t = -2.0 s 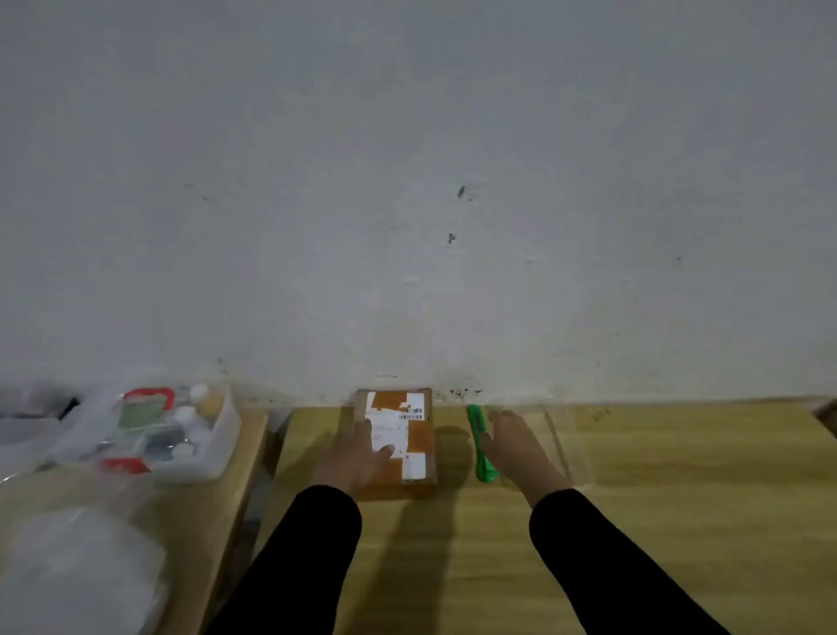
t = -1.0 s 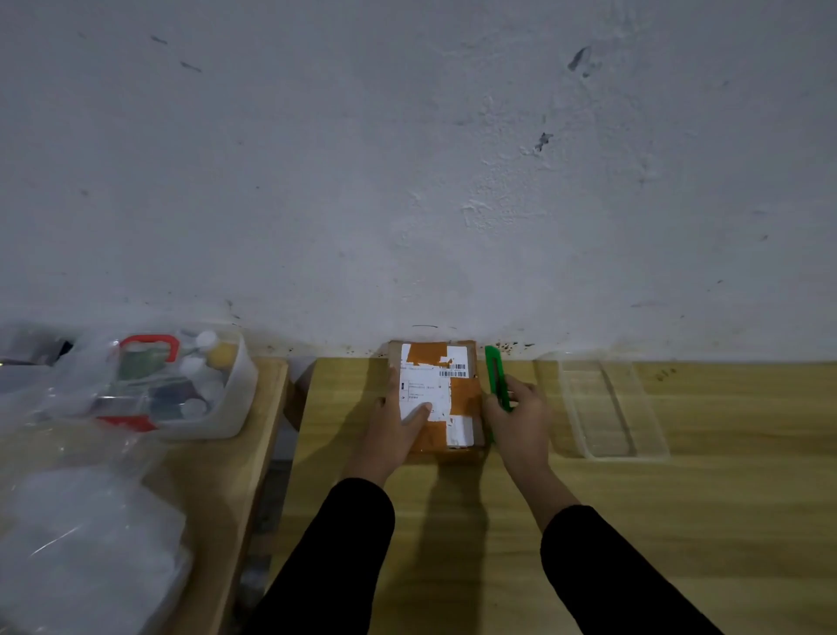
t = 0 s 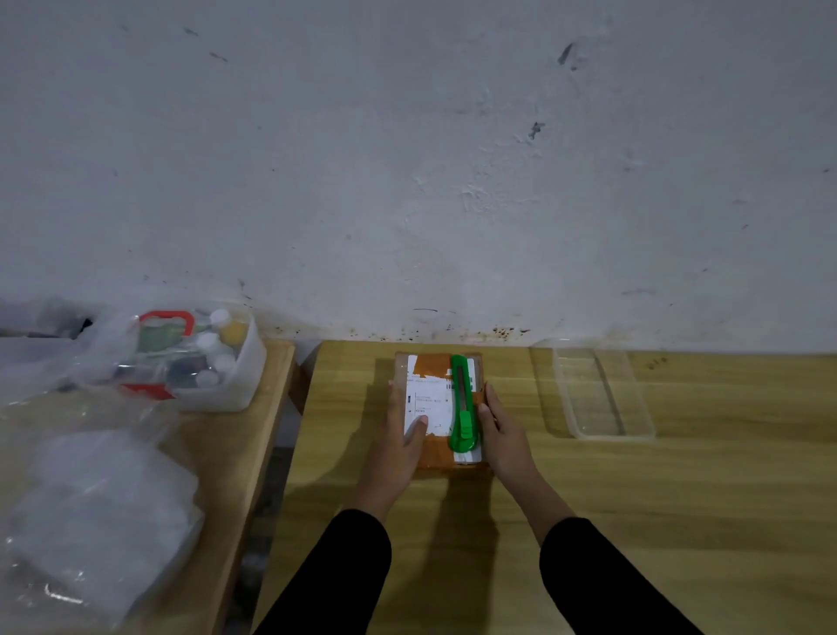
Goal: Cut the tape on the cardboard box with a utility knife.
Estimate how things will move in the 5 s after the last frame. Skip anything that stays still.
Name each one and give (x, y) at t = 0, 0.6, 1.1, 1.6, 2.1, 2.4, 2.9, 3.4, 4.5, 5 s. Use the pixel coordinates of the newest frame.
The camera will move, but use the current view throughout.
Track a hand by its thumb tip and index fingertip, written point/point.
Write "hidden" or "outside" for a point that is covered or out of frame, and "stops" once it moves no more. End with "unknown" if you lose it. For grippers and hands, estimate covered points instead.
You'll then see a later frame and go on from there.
taped cardboard box: (438, 411) (505, 547) (483, 532) (471, 521) (455, 501) (456, 501) (457, 509) (461, 517) (474, 522) (479, 534)
green utility knife: (462, 405) (534, 530) (556, 508) (549, 484) (530, 466) (526, 459) (547, 487) (606, 539) (557, 491) (561, 516)
left hand: (429, 415)/(398, 374) (496, 578)/(449, 524) (438, 539)/(418, 494) (440, 531)/(390, 497) (407, 506)/(374, 474) (419, 505)/(378, 475) (424, 511)/(379, 480) (427, 519)/(378, 490) (454, 518)/(409, 475) (462, 538)/(415, 495)
right hand: (483, 401)/(488, 378) (530, 547)/(560, 498) (564, 538)/(555, 504) (562, 512)/(550, 472) (546, 485)/(529, 460) (545, 475)/(526, 456) (577, 502)/(552, 483) (636, 565)/(611, 523) (571, 511)/(568, 473) (579, 536)/(566, 489)

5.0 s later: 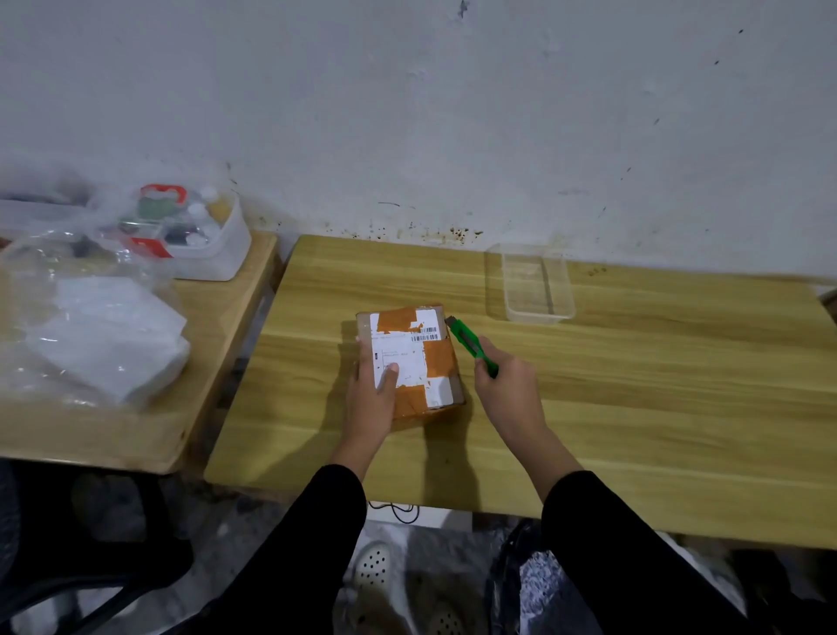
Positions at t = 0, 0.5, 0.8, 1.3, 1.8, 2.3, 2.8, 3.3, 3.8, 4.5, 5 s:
taped cardboard box: (409, 363) (410, 362) (411, 362) (409, 359) (417, 365) (408, 325) (418, 330) stops
green utility knife: (472, 346) (469, 360) (474, 379) (500, 408) (491, 351) (478, 322) (483, 327) (478, 325) (484, 327) (483, 324) (484, 333)
left hand: (394, 361)/(361, 331) (390, 360)/(359, 334) (389, 359)/(357, 334) (387, 358)/(352, 335) (406, 336)/(390, 299) (389, 307)/(363, 282) (401, 330)/(362, 305) stops
right hand: (483, 357)/(480, 327) (485, 370)/(476, 344) (492, 396)/(482, 364) (513, 427)/(508, 391) (501, 365)/(502, 339) (485, 336)/(490, 314) (492, 341)/(488, 314) (495, 349)/(491, 316) (500, 345)/(498, 319) (504, 341)/(496, 331) (507, 361)/(502, 322)

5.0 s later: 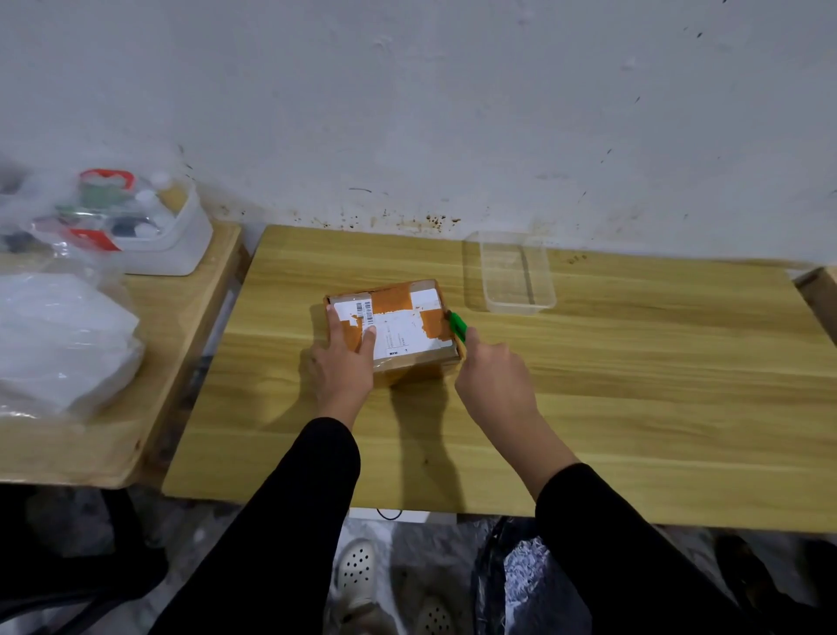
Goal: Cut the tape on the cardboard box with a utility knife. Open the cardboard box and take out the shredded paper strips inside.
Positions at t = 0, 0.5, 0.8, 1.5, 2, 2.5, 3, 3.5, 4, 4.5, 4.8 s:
taped cardboard box: (391, 327) (391, 326) (391, 328) (382, 330) (371, 329) (362, 310) (368, 301) (368, 300) (366, 299) (358, 292) (358, 306)
green utility knife: (458, 326) (465, 355) (486, 363) (492, 334) (477, 343) (458, 287) (448, 262) stops
left hand: (372, 324)/(330, 304) (372, 323)/(329, 303) (371, 323)/(328, 302) (334, 341)/(315, 320) (307, 325)/(296, 315) (306, 271)/(307, 263) (320, 257)/(326, 250) (321, 257)/(327, 249) (322, 255)/(321, 239) (336, 316)/(310, 289) (321, 329)/(304, 301)
right hand: (482, 355)/(476, 314) (486, 388)/(483, 341) (502, 396)/(502, 358) (500, 345)/(506, 331) (480, 367)/(487, 336) (457, 295)/(469, 276) (446, 267)/(457, 250) (435, 270)/(448, 257) (436, 274)/(454, 258) (374, 236)/(370, 226) (395, 264)/(391, 256)

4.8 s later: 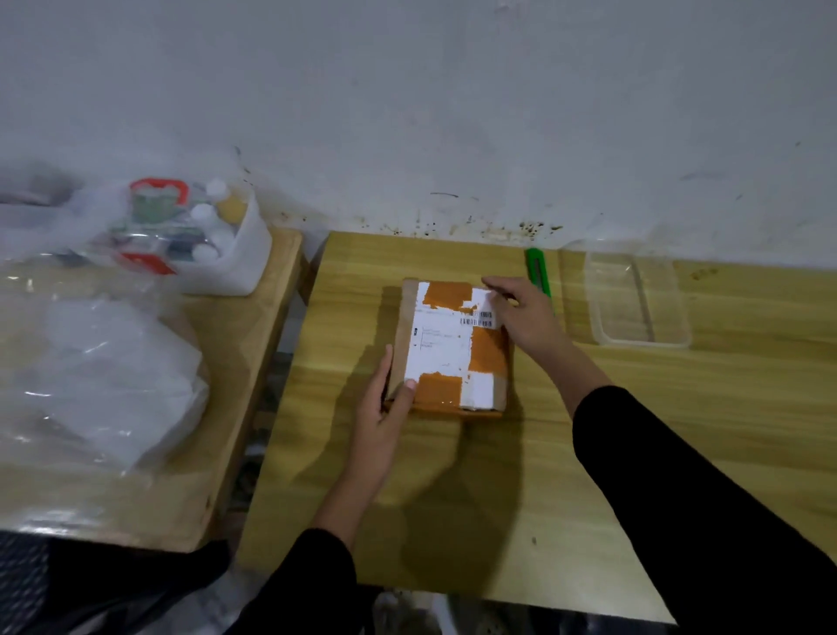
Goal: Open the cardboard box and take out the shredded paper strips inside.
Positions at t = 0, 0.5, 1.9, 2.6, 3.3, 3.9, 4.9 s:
taped cardboard box: (451, 346) (465, 406) (472, 418) (471, 426) (478, 391) (490, 392) (490, 392)
left hand: (413, 380)/(389, 341) (408, 429)/(381, 396) (404, 444)/(392, 407) (402, 447)/(392, 410) (406, 445)/(399, 410) (417, 439)/(409, 400) (460, 459)/(459, 387)
right hand: (493, 291)/(484, 278) (536, 433)/(550, 423) (497, 467)/(487, 434) (516, 411)/(512, 403) (509, 336)/(527, 289) (540, 363)/(552, 317) (478, 447)/(468, 372)

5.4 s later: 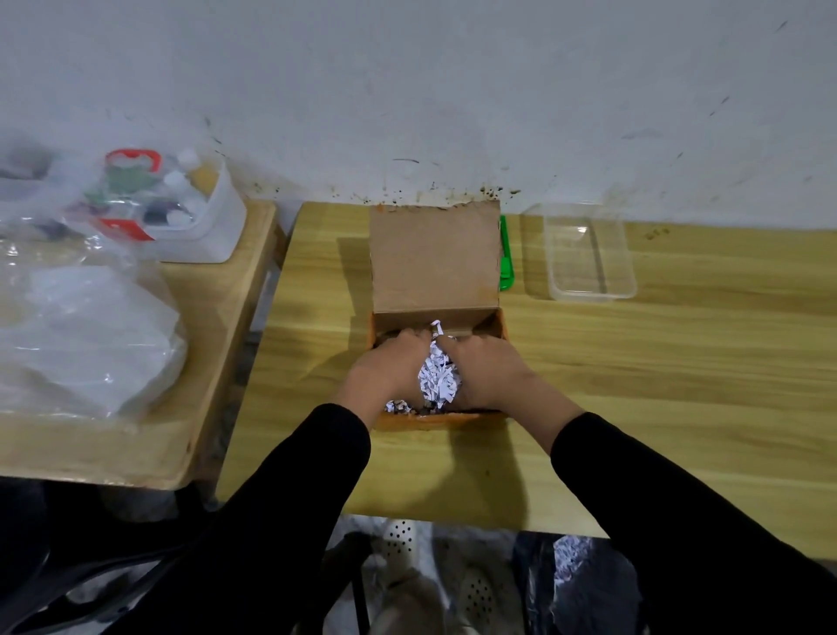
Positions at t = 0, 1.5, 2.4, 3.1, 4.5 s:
bunch of white shredded paper: (438, 372) (446, 359) (454, 330) (710, 359) (736, 401)
left hand: (418, 406)/(425, 343) (421, 367)/(438, 314) (443, 350)/(451, 293) (729, 392)/(730, 324) (573, 278)/(554, 252)
right hand: (435, 384)/(434, 341) (449, 386)/(456, 321) (452, 373)/(463, 285) (721, 406)/(747, 320) (619, 344)/(609, 311)

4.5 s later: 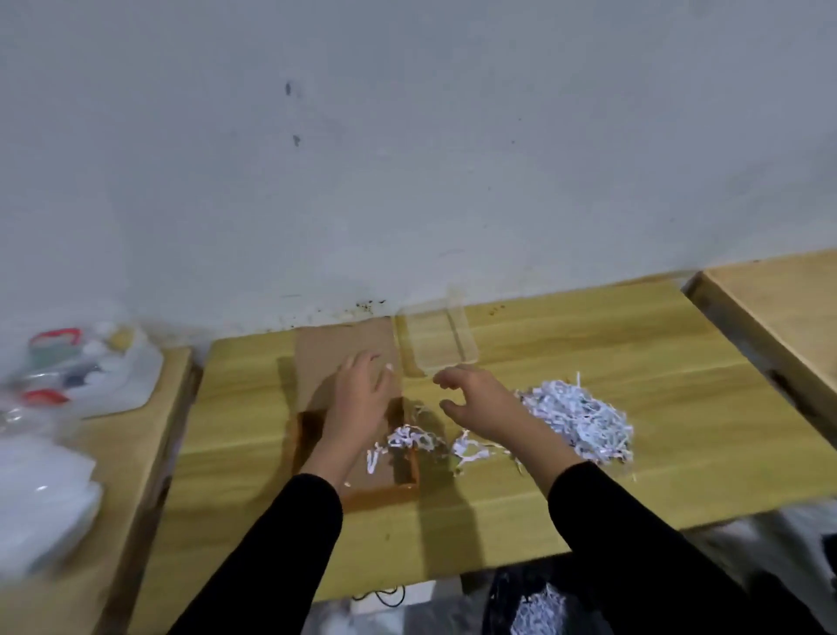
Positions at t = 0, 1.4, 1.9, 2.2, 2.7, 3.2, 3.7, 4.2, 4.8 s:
left hand: (394, 361)/(385, 346) (292, 439)/(293, 421) (292, 437)/(292, 420) (293, 439)/(293, 421) (292, 440)/(292, 421) (291, 439)/(291, 420) (296, 440)/(294, 422) stops
right hand: (444, 401)/(436, 378) (322, 472)/(313, 472) (413, 428)/(409, 427) (453, 440)/(450, 429) (391, 446)/(394, 412) (404, 447)/(398, 431) (406, 440)/(406, 441) (406, 435)/(413, 439) (498, 421)/(498, 420)

